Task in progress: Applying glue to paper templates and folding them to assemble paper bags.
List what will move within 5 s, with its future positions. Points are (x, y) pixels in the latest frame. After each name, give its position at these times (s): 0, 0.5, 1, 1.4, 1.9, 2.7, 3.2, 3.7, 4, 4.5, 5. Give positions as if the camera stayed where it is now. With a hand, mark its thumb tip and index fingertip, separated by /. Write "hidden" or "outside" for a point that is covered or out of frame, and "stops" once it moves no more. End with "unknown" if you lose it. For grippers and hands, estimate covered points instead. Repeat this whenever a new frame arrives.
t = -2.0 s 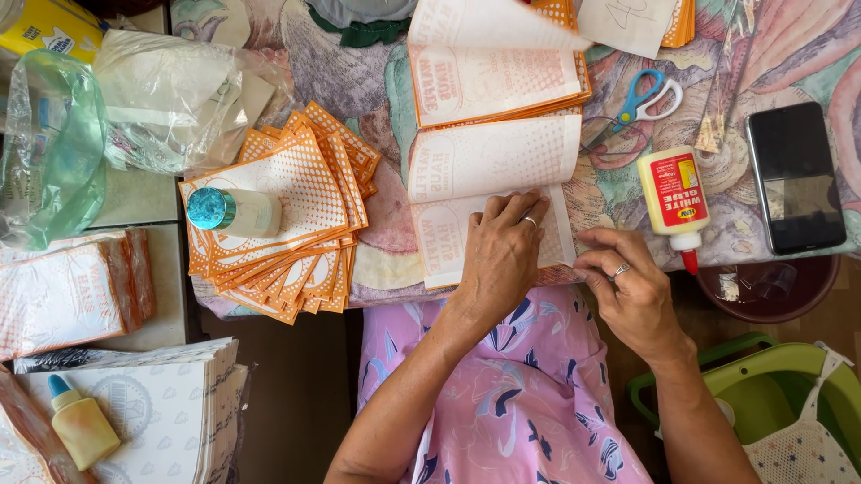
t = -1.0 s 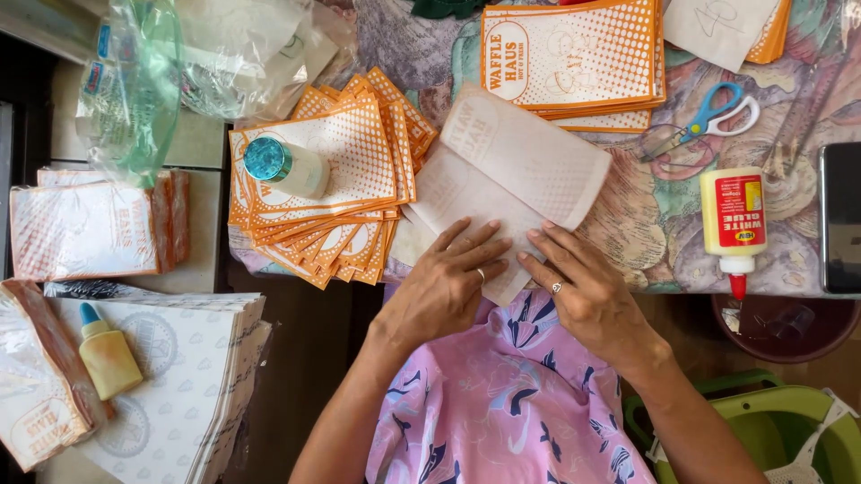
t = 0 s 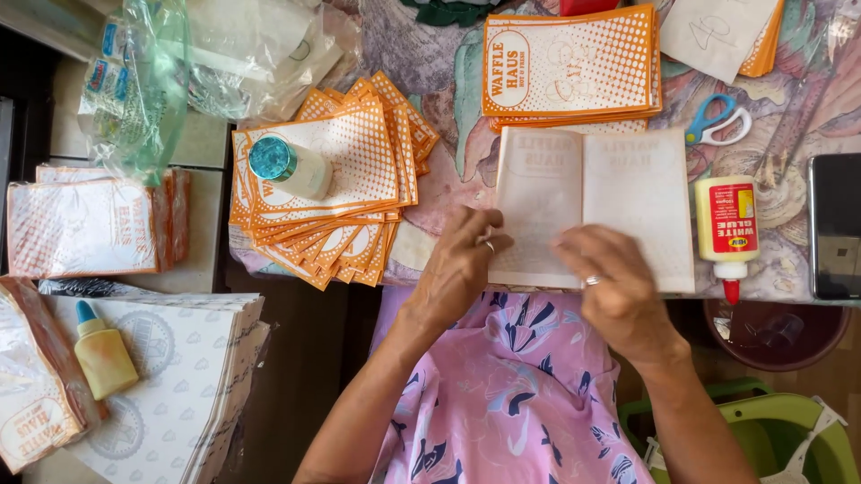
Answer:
left hand: (504, 245)/(506, 248) (491, 282)/(504, 273) (491, 280)/(484, 274) (491, 281)/(480, 281) (494, 274)/(482, 281) (495, 272)/(483, 277) (494, 272)/(485, 277) (495, 272)/(484, 277) (495, 274)/(482, 279) (515, 271)/(484, 278) (511, 272)/(486, 280)
right hand: (590, 262)/(551, 252) (538, 278)/(530, 272) (522, 280)/(523, 279) (519, 277)/(521, 277) (519, 273)/(520, 275) (515, 274)/(524, 275) (514, 271)/(526, 273) (515, 270)/(527, 268) (562, 265)/(548, 254) (562, 261)/(546, 255) (538, 270)/(542, 255)

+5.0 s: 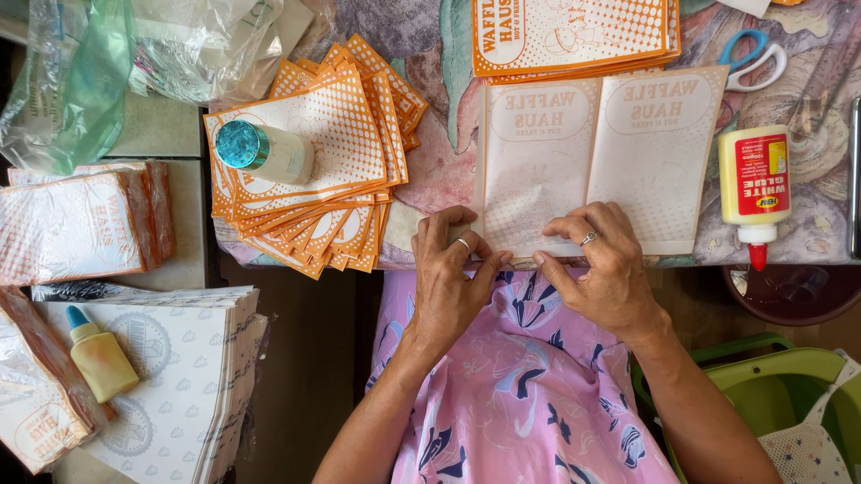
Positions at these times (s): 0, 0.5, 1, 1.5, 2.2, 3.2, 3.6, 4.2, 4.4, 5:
left hand: (510, 253)/(484, 262) (510, 250)/(484, 262) (491, 251)/(474, 260) (491, 248)/(470, 262) (492, 251)/(475, 255) (491, 249)/(474, 256) (482, 247)/(467, 253) (465, 246)/(461, 247) (465, 243)/(475, 243) (500, 245)/(474, 228)
right hand: (540, 249)/(544, 233) (526, 248)/(547, 234) (514, 249)/(546, 233) (514, 253)/(545, 233) (513, 256)/(545, 232) (500, 249)/(542, 232) (518, 257)/(546, 235) (522, 254)/(547, 234) (520, 253)/(545, 234) (567, 238)/(554, 231)

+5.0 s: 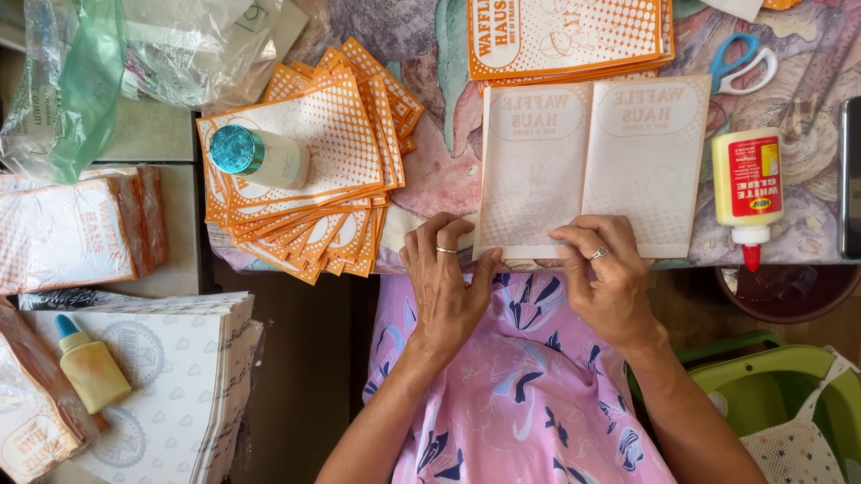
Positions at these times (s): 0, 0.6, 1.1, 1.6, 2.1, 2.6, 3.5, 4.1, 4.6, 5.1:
orange and white Waffle Haus paper template: (589, 168) (588, 169) (592, 172) (539, 173) (526, 151) stops
white glue bottle with red nozzle: (748, 181) (748, 181) (748, 181) (748, 181) (748, 181) (748, 181) (748, 181) (748, 181) (743, 188) (707, 174)
left hand: (497, 248)/(471, 231) (497, 248)/(469, 227) (492, 255)/(533, 228) (547, 235)/(561, 223) (575, 274)/(563, 223) (582, 260)/(560, 229) (496, 248)/(499, 233) (496, 247)/(528, 228) (580, 218)/(575, 190) (588, 262)/(573, 184)
right hand: (564, 240)/(551, 233) (716, 259)/(682, 230) (680, 225)/(733, 184) (648, 140)/(654, 91) (605, 276)/(616, 247) (610, 254)/(611, 246) (592, 277)/(580, 263) (574, 283)/(569, 259) (709, 198)/(766, 158) (691, 185)/(746, 159)

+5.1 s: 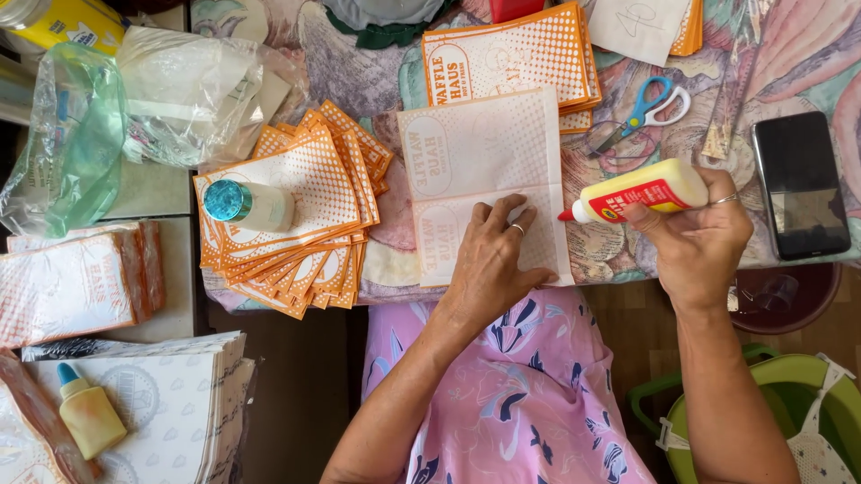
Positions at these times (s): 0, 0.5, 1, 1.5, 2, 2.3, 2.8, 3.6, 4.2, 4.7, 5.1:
orange and white Waffle Haus paper template: (484, 187) (486, 190) (481, 188) (481, 187) (487, 179) (489, 181) (496, 189) (500, 234) stops
white glue bottle with red nozzle: (642, 194) (636, 184) (658, 253) (645, 258) (527, 271) (498, 263) (677, 205) (667, 203) stops
left hand: (553, 279)/(531, 210) (552, 295)/(532, 210) (554, 289)/(531, 210) (535, 267)/(531, 213) (501, 215)/(518, 208) (502, 209)/(518, 208) (497, 185)/(473, 85) (508, 277)/(522, 268) (499, 285)/(503, 275) (492, 281)/(500, 278) (447, 291)/(448, 282)
right hand: (630, 203)/(672, 178) (625, 191)/(667, 177) (652, 266)/(688, 242) (640, 268)/(681, 255) (525, 284)/(553, 259) (495, 282)/(527, 253) (675, 188)/(705, 162) (576, 270)/(575, 255) (571, 272)/(561, 263) (562, 265)/(558, 268) (564, 273)/(561, 266)

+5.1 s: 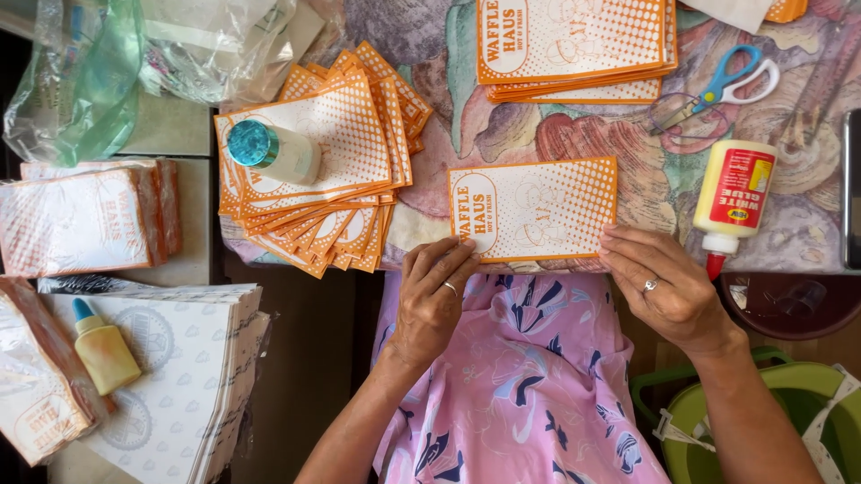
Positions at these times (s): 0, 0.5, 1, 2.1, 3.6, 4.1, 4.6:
left hand: (474, 265)/(478, 255) (470, 263)/(475, 255) (471, 263)/(476, 256) (464, 282)/(505, 263) (590, 217)/(581, 164) (453, 216)/(439, 169) (513, 251)/(421, 183)
right hand: (604, 259)/(603, 251) (604, 262)/(603, 254) (603, 262)/(603, 258) (585, 249)/(602, 251) (604, 254)/(600, 180) (599, 263)/(607, 175) (522, 313)/(519, 224)

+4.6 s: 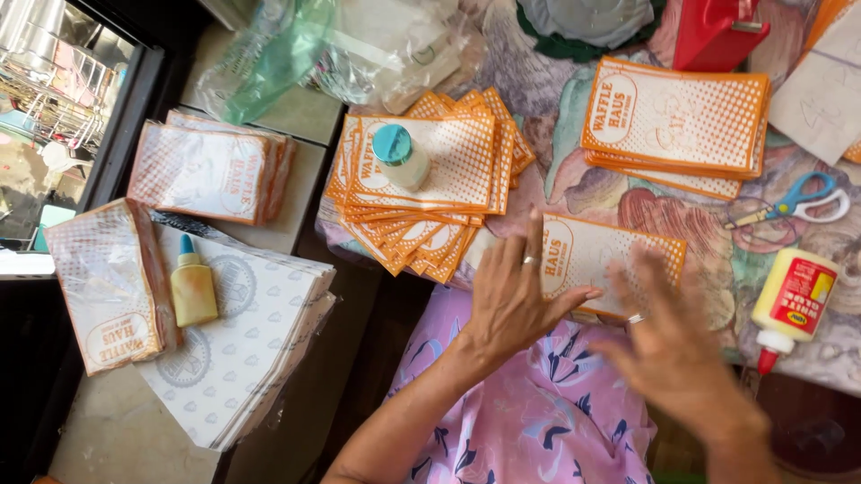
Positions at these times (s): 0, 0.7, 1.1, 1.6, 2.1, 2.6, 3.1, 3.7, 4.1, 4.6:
orange and white Waffle Haus paper template: (608, 266) (466, 135) (442, 161) stops
small bottle with shiny teal cap: (400, 155) (273, 135) (409, 146) stops
orange and white Waffle Haus paper template: (675, 114) (675, 114) (681, 110) (617, 242) (611, 268) (608, 267) (605, 273) (618, 267) (609, 261) (605, 238)
left hand: (599, 292)/(535, 211) (316, 129)/(250, 130) (442, 152)/(361, 116) (608, 271)/(622, 254) (602, 309)/(602, 291) (598, 298)/(587, 294) (676, 382)/(674, 372) (652, 314)/(644, 303) (644, 279)/(665, 239) (643, 292)/(660, 225)
right hand: (585, 353)/(612, 269) (463, 185)/(427, 147) (629, 169)/(626, 121) (636, 279)/(621, 267) (727, 346)/(718, 290) (736, 339)/(707, 316) (724, 321)/(696, 271) (736, 330)/(711, 287) (741, 338)/(720, 297) (744, 338)/(720, 302)

